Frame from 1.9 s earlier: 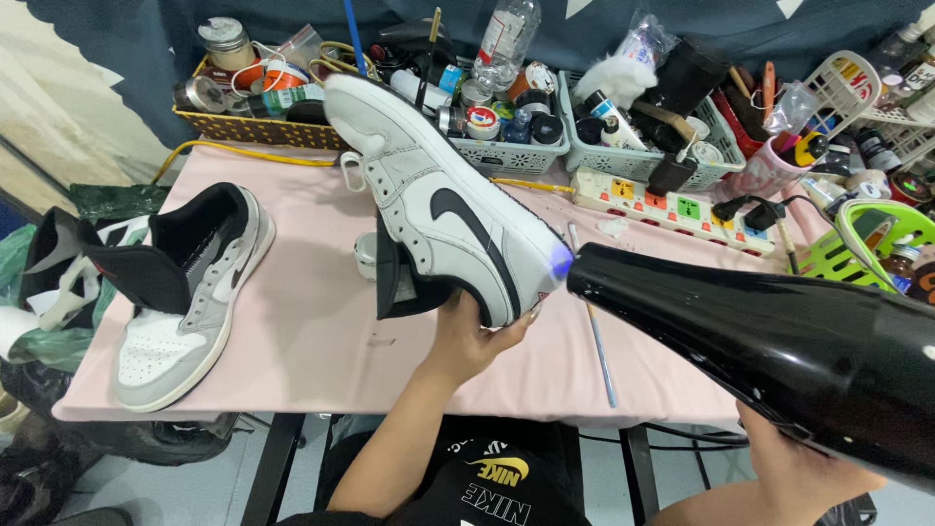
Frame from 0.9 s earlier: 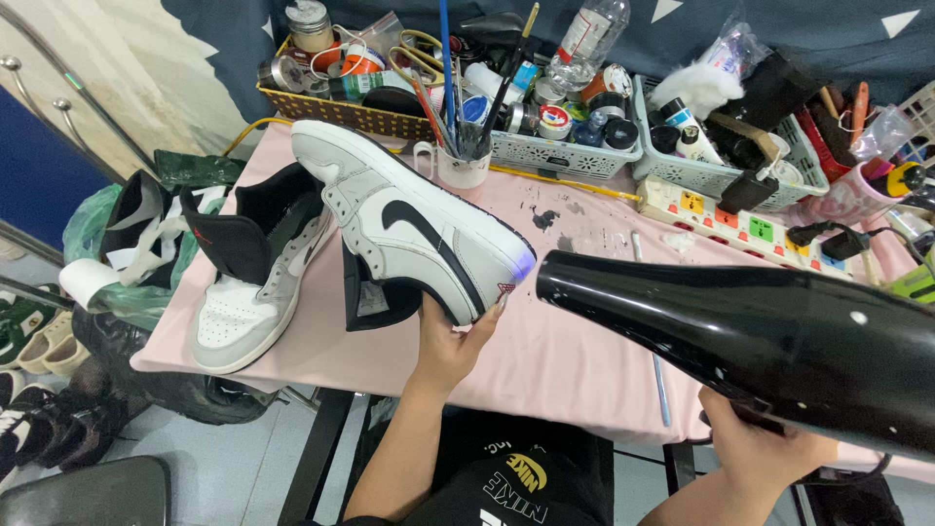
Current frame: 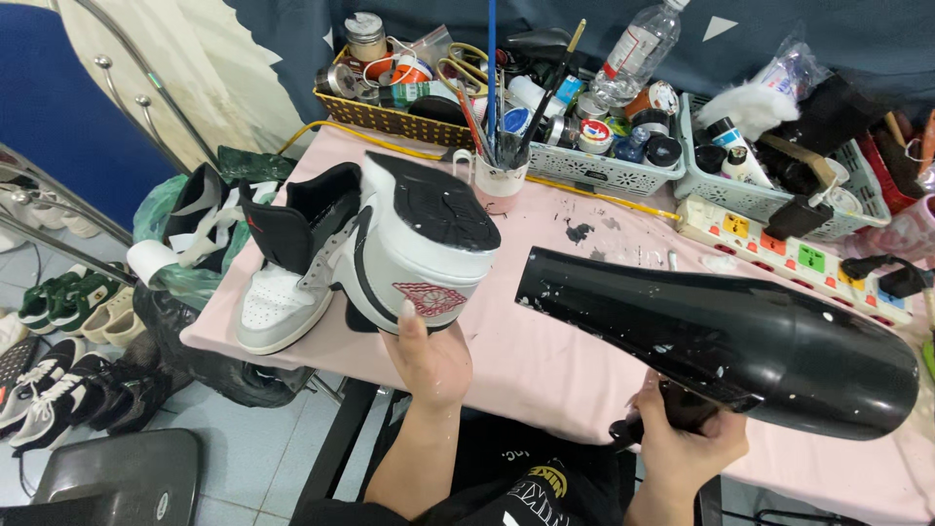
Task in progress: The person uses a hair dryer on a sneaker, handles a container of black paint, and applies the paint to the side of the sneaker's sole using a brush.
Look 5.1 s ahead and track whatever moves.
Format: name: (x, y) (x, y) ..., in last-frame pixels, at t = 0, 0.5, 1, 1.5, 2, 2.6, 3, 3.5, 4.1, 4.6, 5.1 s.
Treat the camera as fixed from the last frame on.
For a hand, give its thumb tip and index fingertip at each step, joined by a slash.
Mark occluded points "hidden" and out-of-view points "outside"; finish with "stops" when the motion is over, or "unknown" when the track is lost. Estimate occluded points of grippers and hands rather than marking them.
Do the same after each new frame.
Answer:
grey and white sneaker with black swoosh: (416, 245) (412, 247) (416, 246) (381, 242) (368, 231) (389, 264) (377, 255) (389, 254) (412, 251) (422, 253) (437, 250)
black hair dryer: (723, 343) (693, 301) (692, 308) (731, 329) (738, 310) (723, 310) (709, 296) (716, 311) (735, 317) (776, 314) (743, 354)
left hand: (410, 312)/(398, 259) (350, 315)/(365, 257) (394, 303)/(391, 252) (472, 301)/(425, 271) (495, 301)/(479, 285) (409, 331)/(375, 281) (309, 334)/(325, 267) (294, 318)/(312, 264) (302, 300)/(316, 265) (308, 294)/(329, 257) (362, 321)/(384, 262)
right hand: (650, 375)/(686, 365) (630, 352)/(662, 346) (628, 354)/(660, 343) (670, 370)/(712, 361) (698, 361)/(738, 355) (657, 368)/(694, 359) (642, 350)/(674, 345) (641, 360)/(674, 351) (673, 367)/(712, 364) (701, 369)/(746, 367) (680, 387)/(713, 382)

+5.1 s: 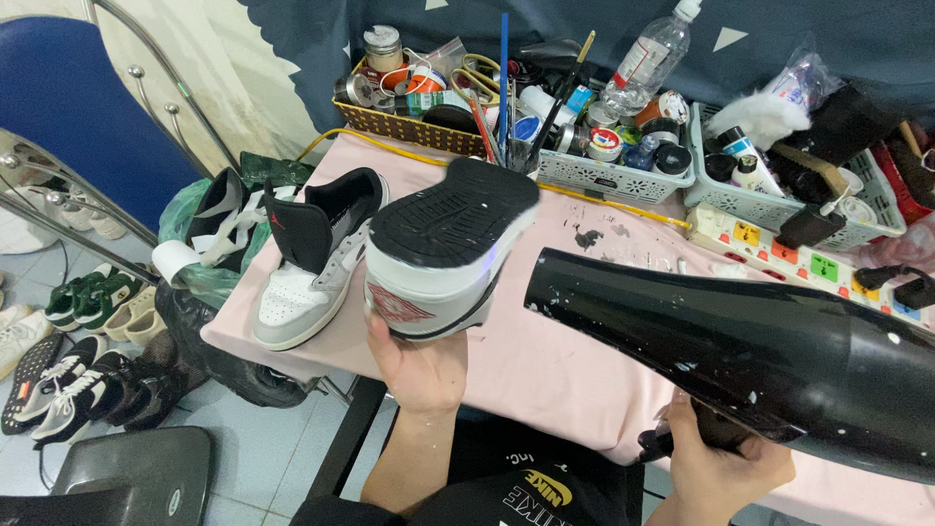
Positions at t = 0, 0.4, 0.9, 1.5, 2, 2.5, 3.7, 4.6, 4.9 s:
grey and white sneaker with black swoosh: (446, 251) (416, 247) (390, 224) (541, 219) (603, 248) (587, 274) (570, 254) stops
black hair dryer: (745, 358) (752, 361) (767, 361) (888, 346) (839, 372) (832, 347) stops
paintbrush with light blue handle: (693, 351) (693, 351) (693, 351) (693, 351) (693, 351) (669, 331) (584, 89) (550, 78) (497, 71)
bunch of paintbrushes: (511, 111) (511, 111) (511, 111) (511, 111) (511, 111) (511, 111) (511, 111) (495, 91) (502, 99)
left hand: (374, 319)/(396, 263) (471, 316)/(426, 272) (519, 324)/(515, 307) (548, 368)/(552, 337) (554, 361)/(570, 326) (555, 351)/(561, 316) (490, 198)/(454, 145) (507, 149)/(475, 119) (502, 155)/(492, 122)
right hand: (682, 389)/(714, 385) (693, 400)/(751, 422) (726, 399)/(806, 403) (826, 397)/(854, 402) (811, 410)/(842, 423) (665, 350)/(685, 320) (577, 110)/(576, 116) (526, 126)/(534, 124) (513, 147)/(512, 106)

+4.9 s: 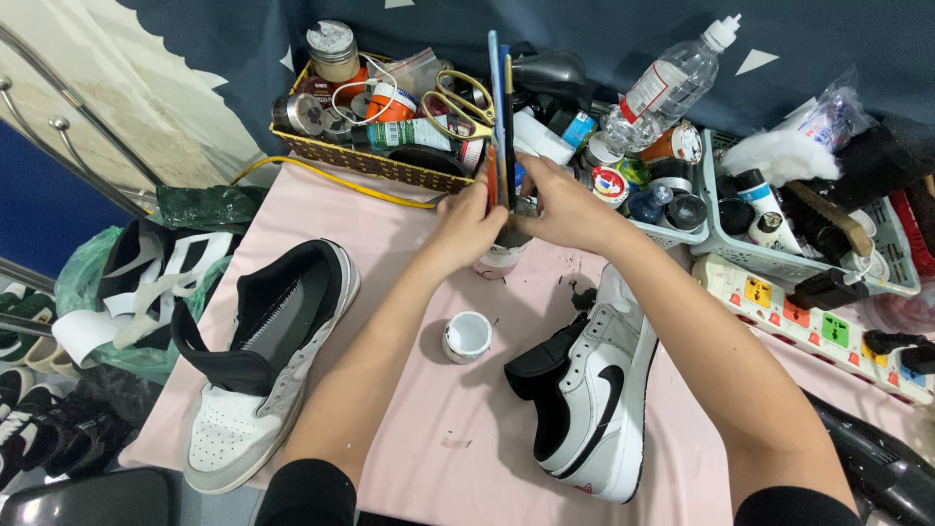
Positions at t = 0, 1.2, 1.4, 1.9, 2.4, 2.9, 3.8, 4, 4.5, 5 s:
paintbrush with light blue handle: (498, 124) (500, 122) (500, 122) (500, 122) (497, 122) (465, 138) stops
thin paintbrush with clear handle: hidden hidden hidden hidden hidden (553, 201) (539, 197) (570, 182) (579, 186) (518, 171)
bunch of paintbrushes: (501, 143) (490, 152) (489, 152) (485, 150) (488, 148) (469, 155) stops
left hand: (499, 210)/(485, 160) (493, 207)/(478, 187) (494, 202)/(481, 187) (495, 208)/(478, 176) (517, 198)/(489, 146) (494, 198)/(485, 187) stops
right hand: (517, 217)/(515, 160) (516, 205)/(520, 188) (510, 207)/(511, 187) (533, 175)/(539, 168) (535, 194)/(540, 186) (528, 204)/(541, 196) (527, 206)/(542, 201) (582, 154)/(597, 166) (592, 168)/(602, 169) (520, 209)/(530, 196)

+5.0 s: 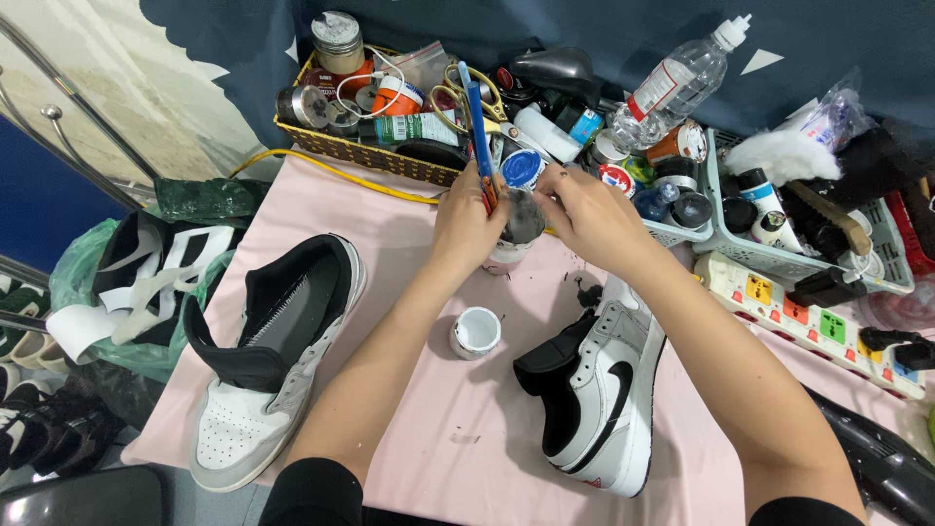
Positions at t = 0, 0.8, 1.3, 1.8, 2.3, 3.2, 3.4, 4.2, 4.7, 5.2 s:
thin paintbrush with clear handle: (533, 164) (539, 152) (531, 148) (539, 156) (570, 178) (538, 153) (538, 152) (636, 171) (640, 205) (671, 216)
right hand: (534, 202)/(545, 189) (534, 182)/(560, 181) (537, 177)/(563, 179) (547, 176)/(571, 177) (561, 165)/(584, 166) (537, 192)/(556, 190) (542, 183)/(562, 181) (647, 142)/(658, 151) (659, 191)/(657, 198) (661, 211)/(662, 213)

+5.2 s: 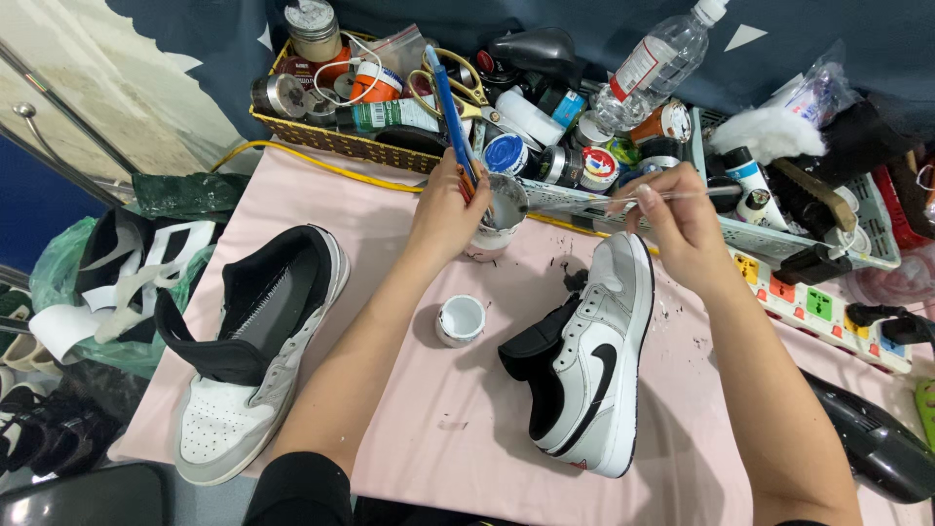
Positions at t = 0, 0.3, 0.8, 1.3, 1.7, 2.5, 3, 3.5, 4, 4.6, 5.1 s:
thin paintbrush with clear handle: (657, 197) (690, 198) (672, 231) (695, 242) (745, 230) (679, 257) (783, 317) (721, 345) (713, 379) stops
jar of black paint: (505, 161) (505, 161) (505, 161) (505, 161) (505, 161) (505, 161) (505, 161) hidden hidden (517, 142) (691, 220)
white and blue jar lid: (505, 153) (505, 153) (505, 153) (505, 153) (505, 153) (505, 153) (505, 153) hidden hidden hidden (703, 195)
left hand: (485, 180)/(472, 167) (497, 187)/(470, 159) (493, 206)/(459, 184) (502, 209)/(493, 198) (517, 227)/(516, 196) (494, 251)/(485, 231) (527, 261)/(516, 243) (565, 182)/(562, 161) (518, 147)/(506, 130) (537, 176)/(512, 108) (643, 255)/(685, 174)
right hand: (647, 192)/(648, 195) (695, 187)/(692, 195) (734, 212)/(719, 228) (732, 219)/(718, 225) (753, 214)/(743, 233) (640, 245)/(645, 250) (754, 371)/(752, 348) (702, 413)/(688, 366) (716, 420)/(701, 374) (722, 406)/(717, 377) (734, 347)/(765, 292)

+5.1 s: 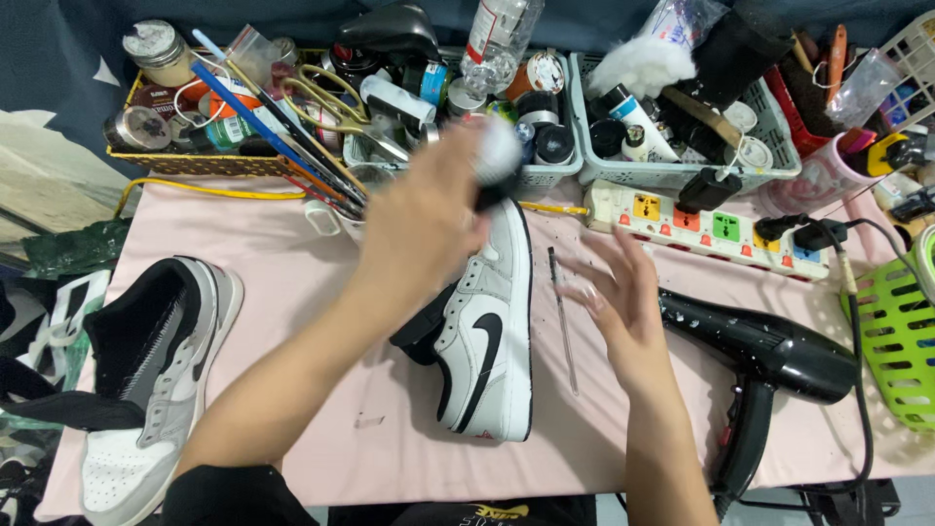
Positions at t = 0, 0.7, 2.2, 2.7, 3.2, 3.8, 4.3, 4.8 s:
jar of black paint: (489, 178) (489, 244) (573, 290) (577, 300) (558, 282) (568, 251) (585, 281) (601, 304)
white and blue jar lid: (494, 149) (535, 232) (606, 293) (621, 309) (718, 254) (614, 263) (610, 251) (610, 251)
left hand: (479, 223)/(472, 130) (524, 286)/(463, 192) (559, 241)/(575, 268) (574, 251)/(585, 305) (543, 241)/(570, 298) (551, 273)/(553, 215) (594, 337)/(567, 215) (600, 360)/(562, 236)
right hand: (588, 298)/(612, 234) (520, 252)/(540, 183) (608, 345)/(630, 248) (639, 329)/(613, 298) (684, 291)/(798, 217) (608, 292)/(627, 201) (616, 332)/(642, 245) (603, 356)/(615, 279)

